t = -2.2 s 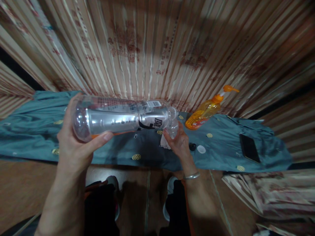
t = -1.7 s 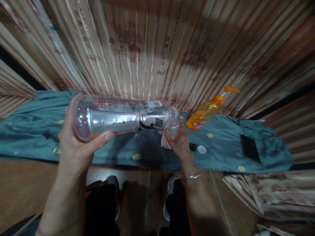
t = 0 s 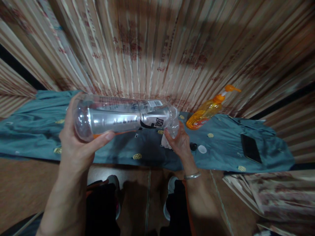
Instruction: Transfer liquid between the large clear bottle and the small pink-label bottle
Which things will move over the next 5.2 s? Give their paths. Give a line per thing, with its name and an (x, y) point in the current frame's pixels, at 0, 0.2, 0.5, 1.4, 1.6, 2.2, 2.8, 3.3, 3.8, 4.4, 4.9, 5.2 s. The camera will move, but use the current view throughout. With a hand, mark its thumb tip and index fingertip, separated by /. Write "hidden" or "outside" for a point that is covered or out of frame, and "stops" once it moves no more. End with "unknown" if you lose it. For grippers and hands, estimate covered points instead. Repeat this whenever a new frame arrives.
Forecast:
left hand: (117, 136)/(84, 92) (116, 135)/(82, 92) (116, 136)/(83, 92) (113, 133)/(87, 104) (115, 133)/(86, 104) (116, 132)/(89, 103) (115, 132)/(91, 105) (116, 131)/(91, 105) (116, 130)/(92, 104) (114, 131)/(91, 104) stops

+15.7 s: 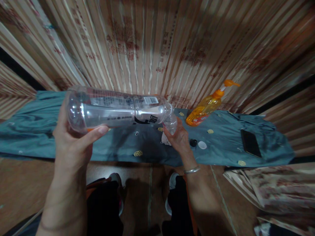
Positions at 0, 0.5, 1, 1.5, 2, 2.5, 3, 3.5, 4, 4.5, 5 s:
left hand: (116, 131)/(87, 95) (114, 134)/(78, 92) (113, 130)/(80, 104) (113, 130)/(78, 104) (110, 133)/(74, 103) (112, 132)/(76, 101) (111, 132)/(76, 99) (114, 134)/(77, 100) (114, 133)/(76, 99) (115, 132)/(77, 96) (115, 133)/(78, 97)

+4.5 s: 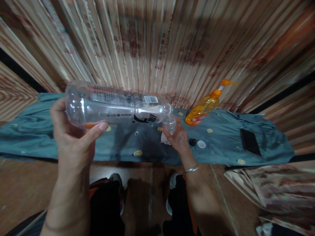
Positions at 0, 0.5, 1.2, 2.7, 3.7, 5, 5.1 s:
left hand: (114, 131)/(78, 97) (115, 132)/(79, 98) (117, 134)/(77, 97) (118, 136)/(77, 95) (117, 132)/(80, 96) (114, 132)/(78, 94) (114, 135)/(77, 94)

